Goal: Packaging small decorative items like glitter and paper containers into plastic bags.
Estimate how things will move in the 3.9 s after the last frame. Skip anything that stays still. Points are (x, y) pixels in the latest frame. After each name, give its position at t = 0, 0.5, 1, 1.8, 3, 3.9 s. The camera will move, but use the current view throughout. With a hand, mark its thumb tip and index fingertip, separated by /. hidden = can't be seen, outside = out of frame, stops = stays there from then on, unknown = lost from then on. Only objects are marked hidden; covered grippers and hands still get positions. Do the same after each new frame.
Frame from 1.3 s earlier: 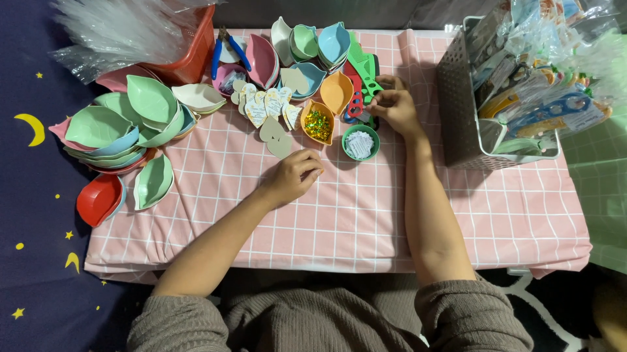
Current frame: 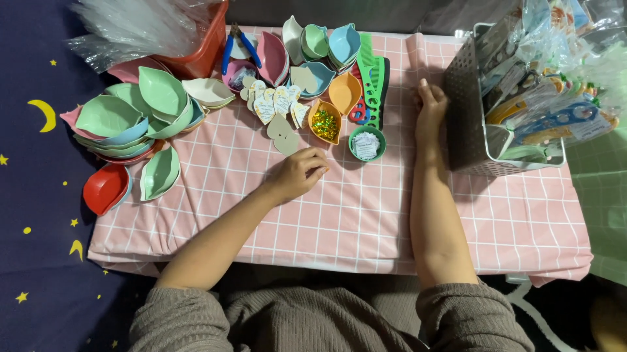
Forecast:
clear plastic bag: hidden hidden hidden outside outside (236, 70)
left hand: (325, 169)/(326, 171) (310, 125)/(317, 125) unknown
right hand: (420, 79)/(415, 91) (404, 86)/(406, 97) (404, 88)/(413, 108) (402, 90)/(404, 106) (401, 89)/(399, 103) (409, 87)/(406, 100)

